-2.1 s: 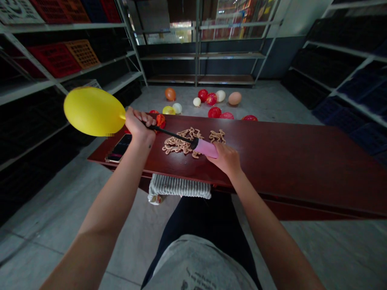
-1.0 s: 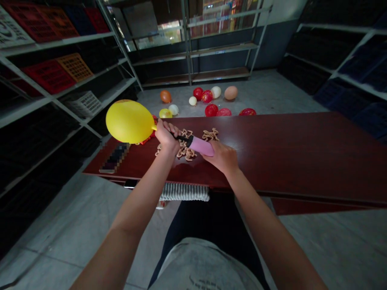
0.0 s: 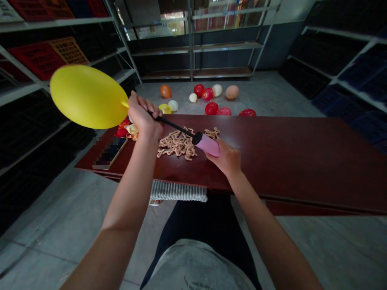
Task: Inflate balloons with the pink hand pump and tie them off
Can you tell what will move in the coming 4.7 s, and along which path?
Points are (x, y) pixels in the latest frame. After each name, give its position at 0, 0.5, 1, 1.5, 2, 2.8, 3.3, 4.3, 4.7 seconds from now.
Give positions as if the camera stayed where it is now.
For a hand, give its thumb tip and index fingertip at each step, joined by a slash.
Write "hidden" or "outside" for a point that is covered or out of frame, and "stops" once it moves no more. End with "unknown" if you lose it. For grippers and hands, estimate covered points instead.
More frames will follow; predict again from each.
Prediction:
yellow balloon: (89, 97) (154, 112) (131, 128) (67, 121) (126, 79) (114, 118) (51, 99) (129, 85) (92, 110)
pink hand pump: (204, 143) (209, 141) (200, 147) (194, 151) (210, 139) (198, 146) (199, 147) (205, 140) (198, 148)
left hand: (133, 92)/(141, 108) (180, 106)/(185, 121) (160, 120)/(163, 132) (112, 110)/(117, 126) (169, 94)/(176, 110) (151, 114)/(155, 127) (112, 91)/(118, 111) (177, 102)/(181, 117) (136, 106)/(139, 121)
right hand: (208, 151)/(214, 143) (210, 149)/(216, 141) (204, 154)/(210, 146) (202, 157)/(207, 147) (209, 147)/(217, 140) (203, 154)/(209, 144) (204, 153)/(210, 143) (206, 149)/(214, 139) (203, 156)/(209, 146)

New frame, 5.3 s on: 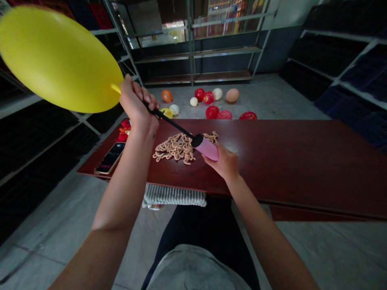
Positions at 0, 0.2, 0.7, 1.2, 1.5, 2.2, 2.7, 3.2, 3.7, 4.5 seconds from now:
yellow balloon: (60, 60) (100, 55) (129, 93) (108, 119) (69, 116) (146, 86) (88, 119) (89, 134) (120, 133) (95, 127)
pink hand pump: (204, 147) (207, 144) (202, 146) (196, 153) (197, 150) (207, 143) (200, 152) (219, 159) (199, 148) (221, 136)
left hand: (129, 77)/(135, 96) (159, 88)/(163, 103) (174, 110)/(178, 125) (141, 118)/(142, 129) (127, 107)/(129, 120) (180, 110)/(184, 125) (140, 120)/(141, 131) (132, 121)/(136, 134) (152, 119)/(154, 132) (125, 105)/(127, 117)
right hand: (205, 155)/(212, 147) (206, 153)/(213, 146) (204, 154)/(211, 146) (203, 158)/(206, 151) (204, 155)/(208, 147) (207, 151)/(214, 143) (212, 157)/(212, 147) (233, 164)/(237, 151) (211, 155)/(216, 146) (234, 145)/(238, 129)

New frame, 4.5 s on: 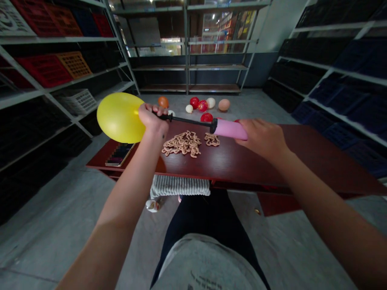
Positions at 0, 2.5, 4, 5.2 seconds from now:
yellow balloon: (121, 118) hidden (142, 93) (89, 101)
pink hand pump: (226, 128) (208, 132) (199, 135) (198, 142)
right hand: (236, 137)/(238, 124) (202, 139)/(207, 135) (205, 148)/(206, 138) (202, 150)/(204, 141)

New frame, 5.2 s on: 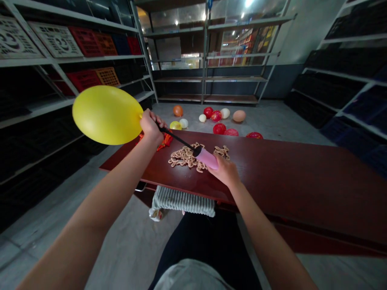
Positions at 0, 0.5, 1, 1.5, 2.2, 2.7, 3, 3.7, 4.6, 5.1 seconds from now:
yellow balloon: (108, 114) (165, 89) (164, 123) (120, 111) (148, 93) (157, 93) (137, 115) (107, 87) (153, 102) (113, 107)
pink hand pump: (205, 157) (214, 152) (209, 152) (205, 156) (215, 150) (213, 151) (205, 156) (212, 154) (209, 152) (203, 158)
left hand: (150, 109)/(151, 120) (194, 115)/(197, 126) (187, 125)/(189, 134) (157, 120)/(156, 127) (186, 101)/(188, 114) (194, 112)/(196, 126) (170, 120)/(171, 129) (162, 91)/(166, 107) (188, 120)/(189, 129) (157, 122)/(156, 130)
right hand: (209, 165)/(212, 156) (214, 162)/(219, 151) (213, 161)/(216, 152) (210, 164)/(214, 154) (212, 160)/(219, 149) (212, 160)/(218, 150) (208, 164)/(213, 155) (211, 162)/(217, 153) (209, 162)/(216, 153) (208, 166)/(212, 158)

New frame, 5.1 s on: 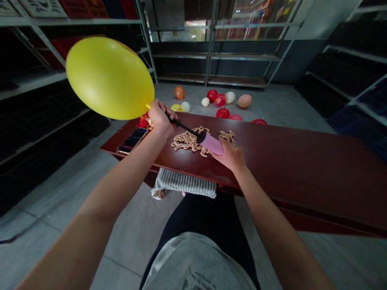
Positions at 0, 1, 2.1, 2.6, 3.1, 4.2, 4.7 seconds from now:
yellow balloon: (110, 78) (199, 46) (76, 73) (163, 47) (155, 67) (88, 59) (211, 52)
pink hand pump: (209, 143) (227, 133) (212, 140) (227, 132) (221, 133) (219, 138) (226, 132)
left hand: (161, 100)/(160, 109) (221, 84)/(221, 101) (148, 76)/(152, 93) (217, 73)/(216, 91) (207, 86)/(208, 103) (165, 67)/(167, 86) (216, 87)/(217, 101)
right hand: (213, 151)/(218, 142) (220, 143)/(229, 134) (212, 149)/(219, 139) (218, 143)/(228, 135) (216, 143)/(225, 133) (215, 148)/(222, 138) (220, 142)/(229, 134)

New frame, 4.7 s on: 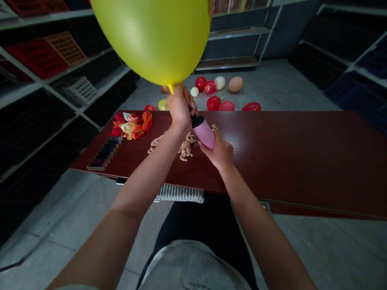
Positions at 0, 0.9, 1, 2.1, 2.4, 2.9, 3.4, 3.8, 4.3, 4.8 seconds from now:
yellow balloon: (154, 32) outside outside (130, 79) (83, 84) outside (7, 82) (92, 76) (72, 68) outside
pink hand pump: (203, 131) (188, 142) (186, 143) (199, 130) (194, 134) (189, 142) (192, 139) (200, 131) (197, 132) (188, 143)
left hand: (178, 79)/(181, 97) (107, 96)/(114, 114) (94, 100)/(97, 115) (171, 83)/(176, 104) (155, 87)/(159, 107) (104, 85)/(112, 109) (101, 67)/(113, 92) (167, 77)/(170, 96) (161, 81)/(164, 100) (92, 77)/(105, 103)
right hand: (200, 142)/(210, 131) (195, 149)/(200, 134) (195, 150)/(200, 135) (197, 143)/(207, 129) (194, 145)/(204, 131) (193, 150)/(201, 135) (195, 148)/(203, 133) (198, 143)/(209, 130) (196, 144)/(206, 131) (193, 150)/(201, 135)

